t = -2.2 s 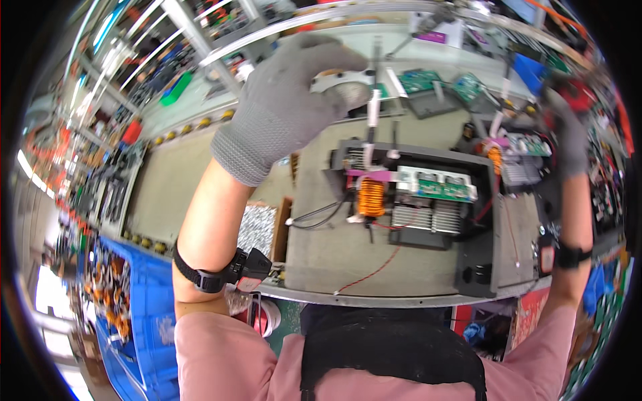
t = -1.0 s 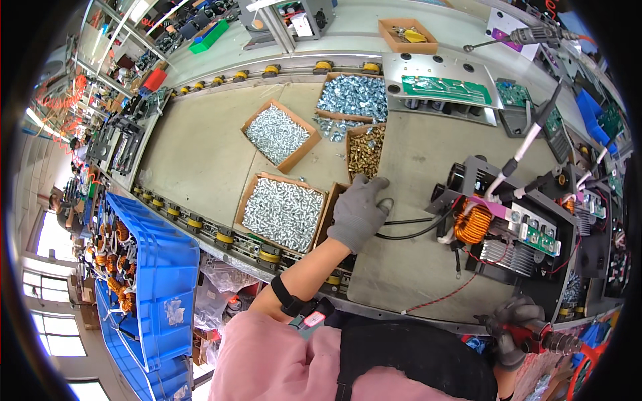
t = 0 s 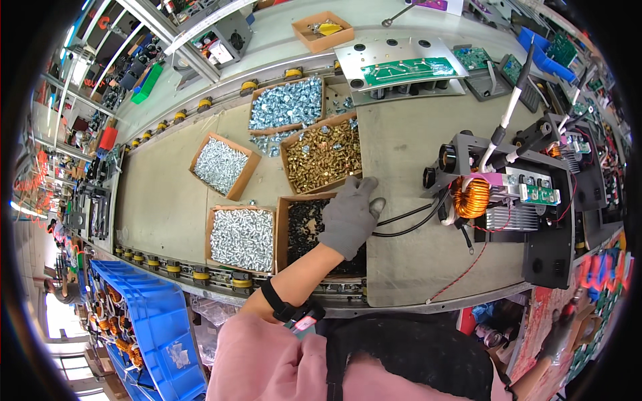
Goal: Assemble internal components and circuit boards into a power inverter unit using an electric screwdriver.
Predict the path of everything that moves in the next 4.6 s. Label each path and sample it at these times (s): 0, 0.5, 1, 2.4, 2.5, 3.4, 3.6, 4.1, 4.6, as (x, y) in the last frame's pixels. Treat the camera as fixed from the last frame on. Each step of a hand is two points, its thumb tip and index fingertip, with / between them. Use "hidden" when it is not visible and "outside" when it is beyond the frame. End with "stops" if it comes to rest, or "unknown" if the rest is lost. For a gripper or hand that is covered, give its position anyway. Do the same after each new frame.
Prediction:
silver long-shaft pneumatic socket wrench: (409, 7) (409, 7) outside hidden hidden (573, 163) (572, 172) (570, 180) (557, 176)
inverter chassis with copper coil: (507, 200) (510, 205) (510, 205) (510, 205) (510, 205) (510, 205) (500, 206) (501, 205) (477, 208)
gray-green conveyor pallet: (441, 221) (448, 244) stops
left hand: (383, 203)/(377, 184) (413, 178)/(403, 140) (502, 238)/(524, 225) unknown
right hand: (562, 309)/(575, 303) (604, 273)/(620, 251) outside unknown

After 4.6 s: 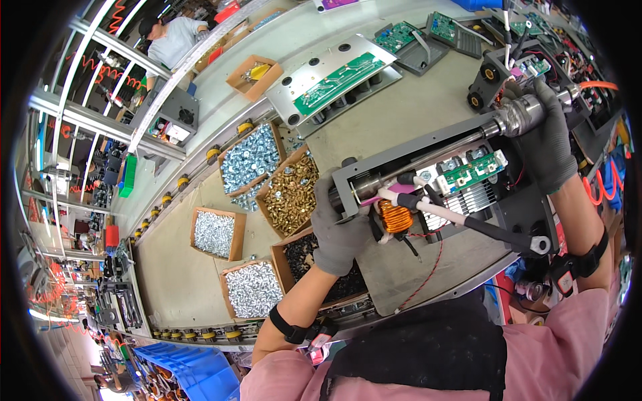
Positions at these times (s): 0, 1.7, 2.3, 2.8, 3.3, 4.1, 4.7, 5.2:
silver long-shaft pneumatic socket wrench: (520, 116) hidden (590, 159) hidden hidden (550, 79) (547, 87) (551, 94)
inverter chassis with copper coil: (446, 188) (413, 217) stops
inverter chassis with copper coil: (522, 78) (517, 92) (512, 93) (513, 106) (513, 106) (498, 112) (497, 114) (497, 117)
left hand: (370, 199)/(338, 170) (460, 77)/(453, 46) (447, 72)/(448, 51) (508, 56)/(490, 45) (434, 78)/(441, 35) (426, 92)/(410, 60) (425, 85)/(414, 54) (423, 87)/(413, 54)

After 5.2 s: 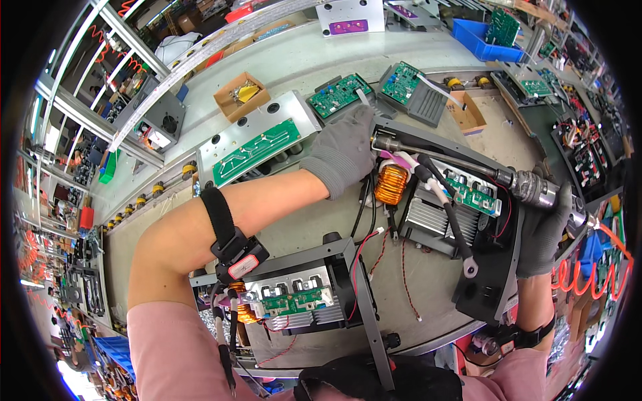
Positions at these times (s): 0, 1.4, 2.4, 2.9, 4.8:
silver long-shaft pneumatic socket wrench: (534, 190) outside (309, 22) (274, 39) (274, 39)
inverter chassis with copper coil: (293, 303) (293, 303) (293, 303) (305, 269) (357, 271)
inverter chassis with copper coil: (448, 206) (433, 231) stops
left hand: (368, 153)/(365, 111) (177, 212)/(171, 178) (213, 262)/(210, 241) (229, 281)/(232, 275) (206, 246)/(211, 248)
right hand: (567, 186)/(547, 166) (264, 19)/outside (305, 32)/(326, 8) unknown

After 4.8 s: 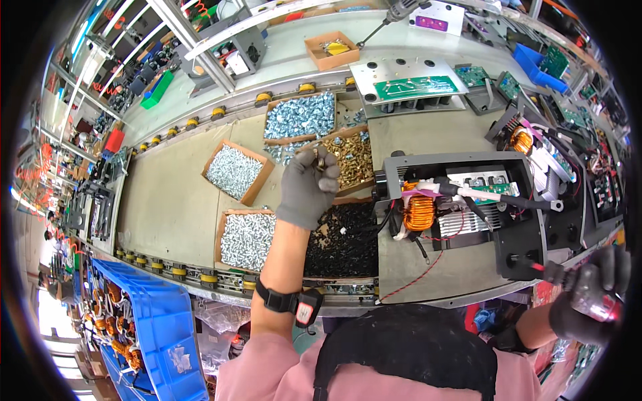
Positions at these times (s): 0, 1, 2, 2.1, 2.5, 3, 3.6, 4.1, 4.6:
red pneumatic screwdriver: hidden (553, 289) (573, 210) (581, 198) (570, 141) (552, 138) (541, 140) (600, 132) (617, 149)
handful of brass screws: (321, 162) (437, 248) hidden hidden hidden hidden hidden (463, 127) (488, 132)
left hand: (315, 151)/(323, 154) (431, 250)/(426, 262) (448, 197)/(455, 182) (451, 190)/(457, 171) (458, 174)/(454, 151) (460, 166)/(448, 152) (460, 165)/(453, 153) (474, 112)/(482, 115) (493, 139)/(498, 131)

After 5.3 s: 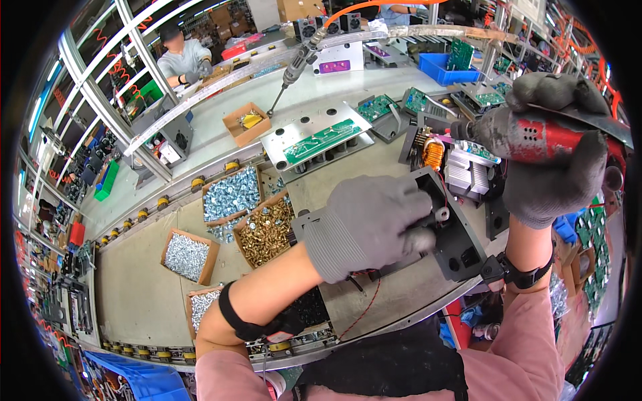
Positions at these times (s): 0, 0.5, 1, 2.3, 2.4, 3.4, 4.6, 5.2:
red pneumatic screwdriver: (537, 138) (519, 152) (462, 141) (436, 147) (434, 149) (414, 144) (516, 134) (533, 137)
handful of brass screws: (386, 149) (390, 134) hidden hidden hidden hidden (399, 158) hidden
left hand: (419, 217)/(415, 203) (377, 155)/(383, 154) (384, 215)/(360, 209) (379, 200)/(363, 198) (378, 200)/(363, 198) (341, 212)/(336, 203) (392, 144)/(402, 159) (301, 136)/(302, 158)
right hand: (603, 168)/(577, 81) (590, 192)/(572, 82) (470, 103)/(448, 102) (425, 122)/(408, 131) (422, 124)/(406, 134) (398, 126)/(396, 100) (560, 123)/(526, 60) unknown

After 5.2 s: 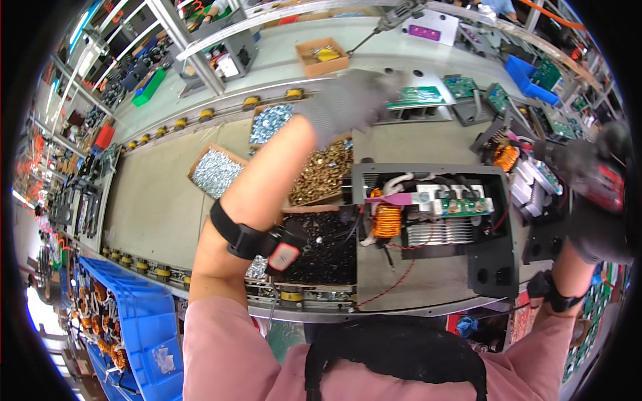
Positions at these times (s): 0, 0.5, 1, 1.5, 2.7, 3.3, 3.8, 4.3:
red pneumatic screwdriver: (616, 195) (617, 201) (616, 231) (597, 190) (592, 178) (591, 161) (590, 169) (594, 180)
left hand: (400, 83)/(388, 106) (318, 180)/(317, 175) (304, 166)/(312, 169) (269, 129)/(270, 128) (530, 166)/(537, 139) (534, 155)/(525, 135) (535, 159)/(527, 137) (537, 161)/(528, 139)

